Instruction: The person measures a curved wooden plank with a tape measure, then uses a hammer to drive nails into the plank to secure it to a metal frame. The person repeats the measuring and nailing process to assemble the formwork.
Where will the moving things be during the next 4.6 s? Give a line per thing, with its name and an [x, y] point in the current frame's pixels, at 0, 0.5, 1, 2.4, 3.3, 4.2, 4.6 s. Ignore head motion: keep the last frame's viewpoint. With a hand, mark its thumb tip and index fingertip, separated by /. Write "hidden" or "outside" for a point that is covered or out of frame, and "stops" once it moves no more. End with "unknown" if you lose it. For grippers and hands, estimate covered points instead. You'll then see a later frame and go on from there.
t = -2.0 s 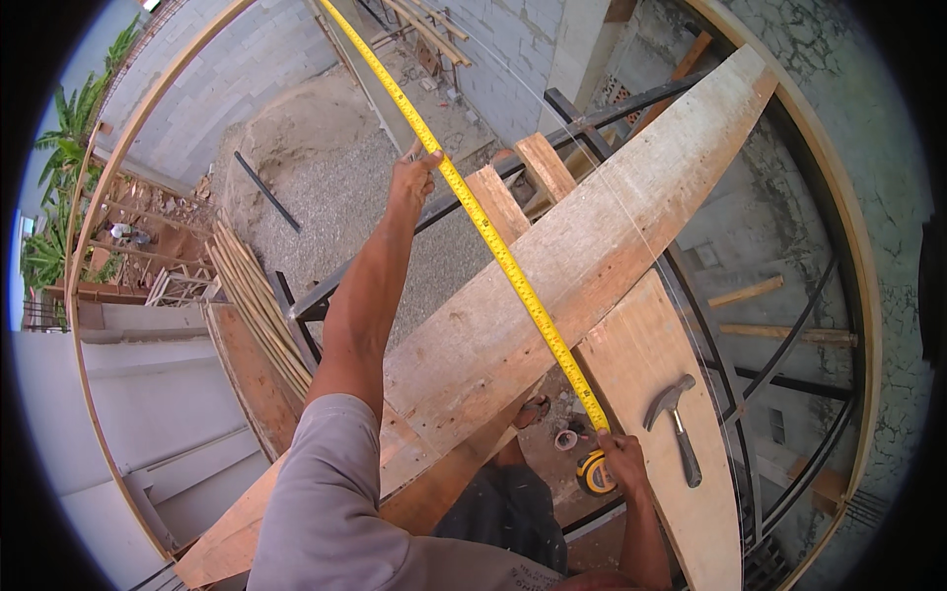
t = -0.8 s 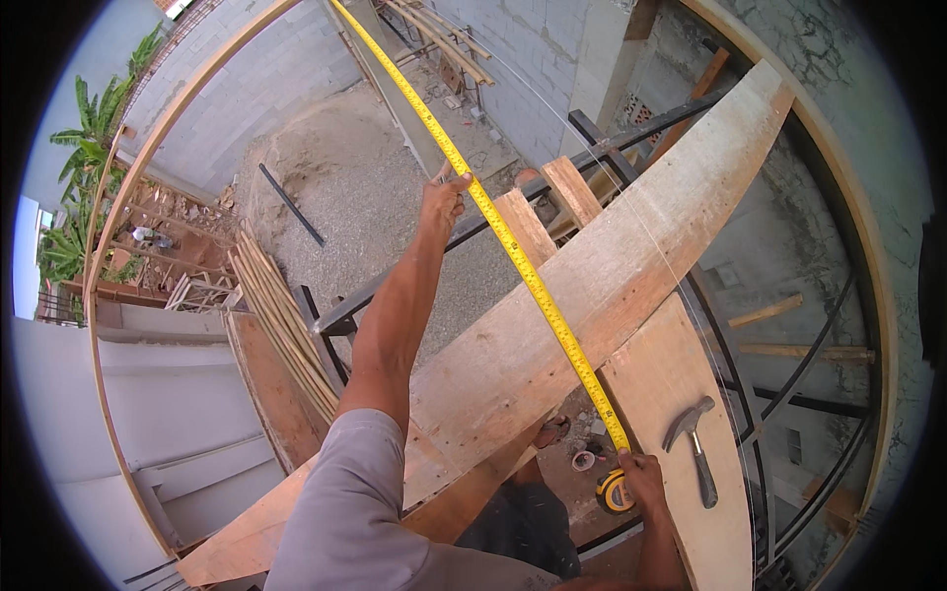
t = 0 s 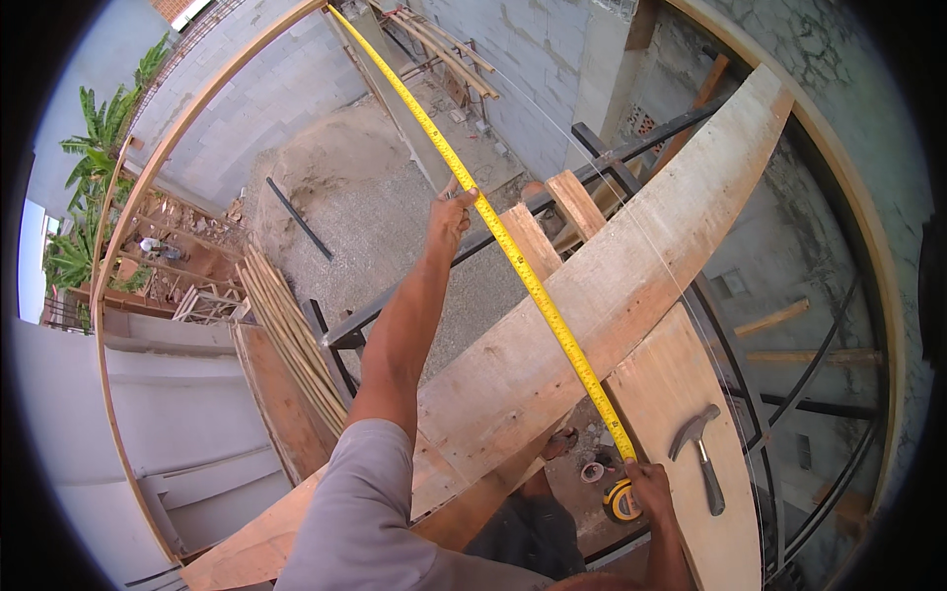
yellow and black tape measure: [623, 501] [624, 500] [625, 500] [624, 500] [622, 496] [605, 563] [577, 552]
left hand: [475, 190]/[458, 175] [474, 188]/[459, 173] [476, 188]/[459, 173] [474, 188]/[458, 174] [479, 185]/[462, 168] [428, 271]/[441, 285] [500, 388]/[497, 412]
right hand: [628, 461]/[627, 480] [629, 461]/[629, 480] [629, 462]/[628, 480] [630, 460]/[630, 479] [628, 453]/[624, 470] [584, 526]/[586, 520] [581, 510]/[572, 511]

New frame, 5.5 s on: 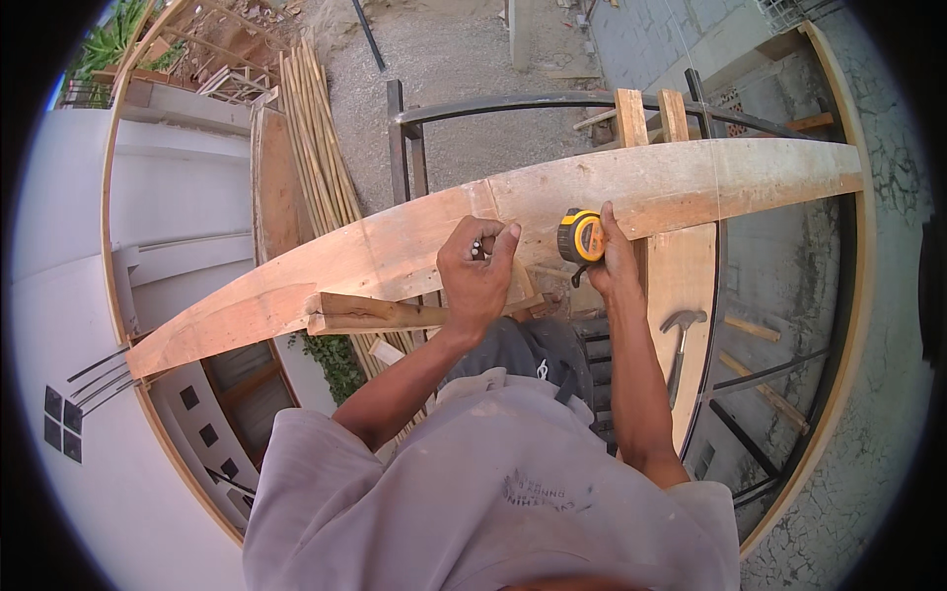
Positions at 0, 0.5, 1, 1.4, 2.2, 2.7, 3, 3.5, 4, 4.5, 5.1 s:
yellow and black tape measure: [582, 236] [514, 172] [515, 177] [453, 228] [403, 253] [437, 237] [448, 239] [461, 241] [420, 242] [420, 242] hidden
bunch of metal nails: [479, 250] [476, 244] [500, 256] [427, 268] [394, 287] [410, 248] [491, 236] [452, 246] hidden hidden hidden
left hand: [513, 230]/[505, 240] [499, 218]/[497, 212] [511, 251]/[510, 248] [438, 259]/[433, 254] [402, 280]/[400, 271] [454, 217]/[447, 212] [532, 238]/[511, 238] [488, 249]/[450, 253] [375, 210]/[366, 218] [422, 192]/[408, 200] [523, 174]/[506, 173]
right hand: [609, 206]/[584, 213] [521, 146]/[498, 161] [512, 155]/[490, 167] [442, 222]/[452, 213] [666, 283]/[663, 285] [668, 351]/[685, 345] [664, 358]/[679, 351] [655, 361]/[672, 358] [649, 361]/[664, 360] stops

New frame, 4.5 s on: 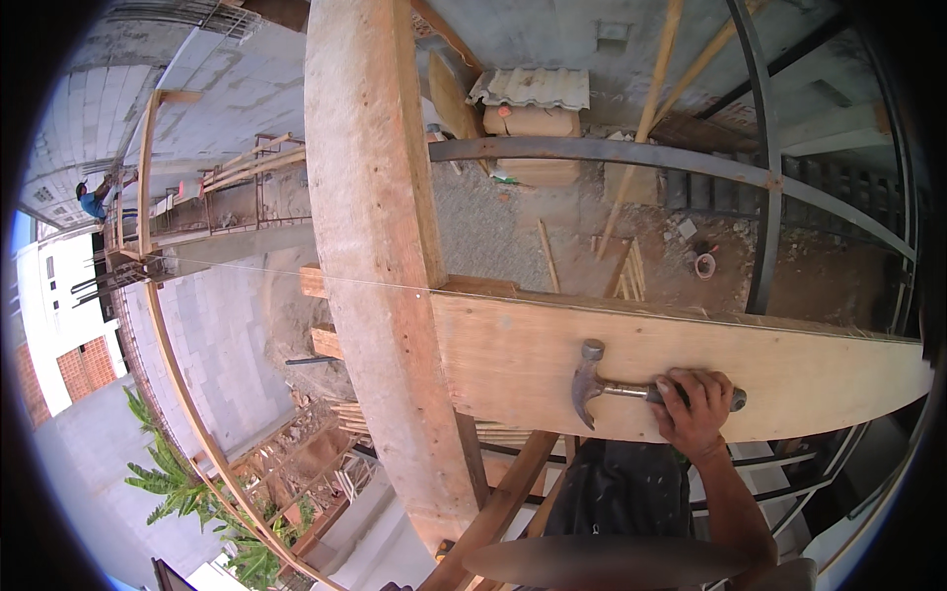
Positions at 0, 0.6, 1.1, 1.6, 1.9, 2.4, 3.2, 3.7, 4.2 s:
left hand: [390, 573]/[395, 576] [380, 526]/[381, 531] [431, 448]/[420, 450] [557, 295]/[565, 277] [542, 386]/[542, 372] [437, 360]/[435, 354] [470, 360]/[453, 345] [536, 304]/[536, 283] [536, 416]/[532, 400]
right hand: [656, 403]/[664, 381] [649, 401]/[656, 379] [632, 393]/[643, 371] [629, 387]/[640, 367] [628, 386]/[638, 367] [638, 391]/[649, 371] [661, 379]/[670, 356] [658, 376]/[668, 353] unknown

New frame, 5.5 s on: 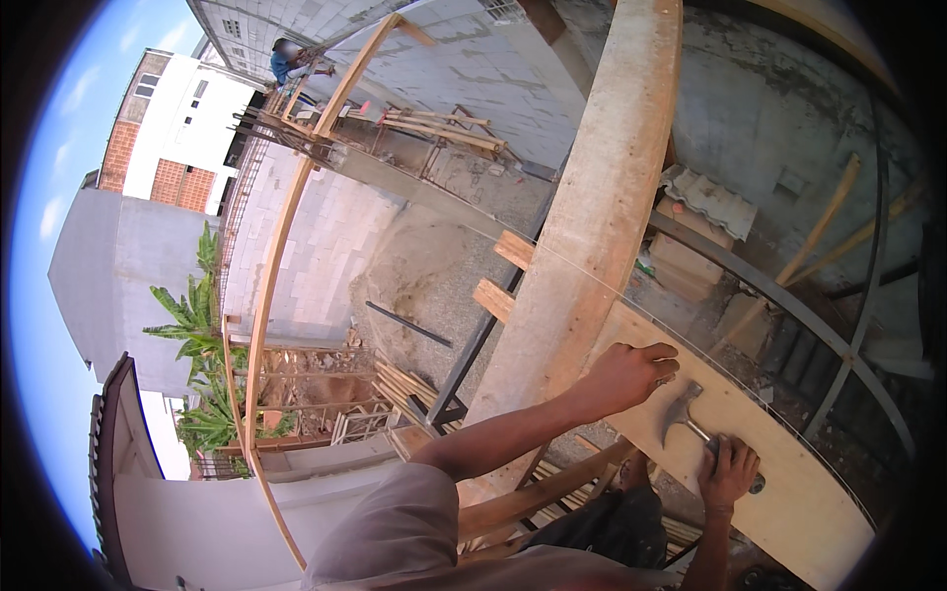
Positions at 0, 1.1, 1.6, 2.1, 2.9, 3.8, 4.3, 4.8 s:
left hand: [661, 382]/[674, 367] [689, 353]/[696, 340] [617, 349]/[615, 334] [608, 340]/[604, 323] [602, 345]/[602, 328] [616, 350]/[616, 330] unknown
right hand: [711, 451]/[725, 437] [692, 439]/[707, 430] [702, 449]/[718, 433] [692, 440]/[706, 429] [691, 444]/[704, 431] [703, 448]/[716, 433] [698, 436]/[713, 423] [708, 438]/[722, 423]

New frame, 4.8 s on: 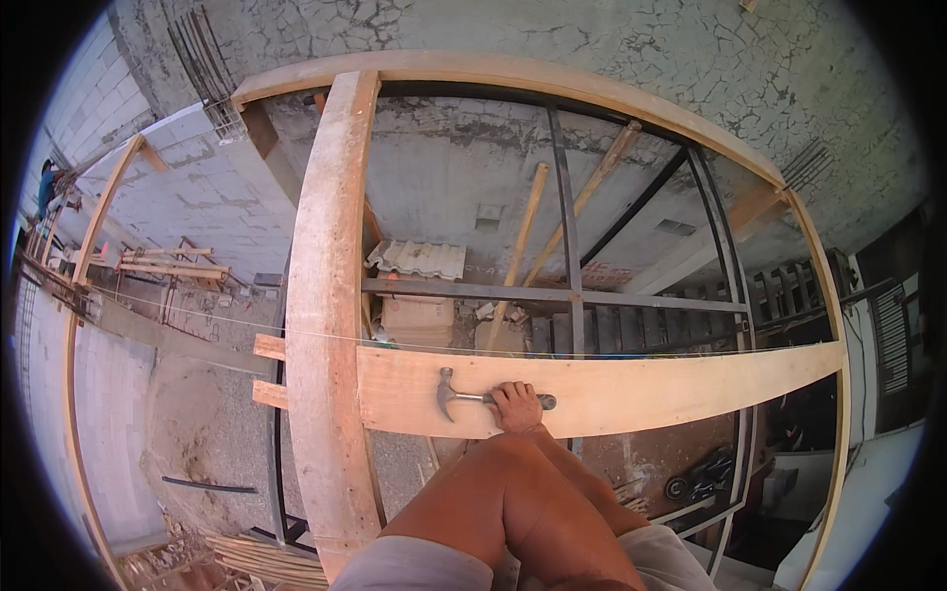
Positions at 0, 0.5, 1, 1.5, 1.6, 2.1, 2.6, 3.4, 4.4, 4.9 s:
left hand: outside [447, 379]/[441, 383] [379, 383]/[369, 373] [381, 384]/[372, 375] [382, 385]/[373, 375] [383, 383]/[374, 373] [383, 384]/[373, 374] [382, 389]/[371, 377] [386, 393]/[377, 382] [360, 385]/[353, 379]
right hand: [492, 406]/[494, 391] [498, 405]/[500, 391] [502, 406]/[505, 391] [435, 350]/[434, 332] [434, 355]/[433, 343] [431, 364]/[427, 359] [441, 356]/[443, 341] [442, 389]/[440, 375] [448, 369]/[450, 363] [473, 375]/[482, 360]

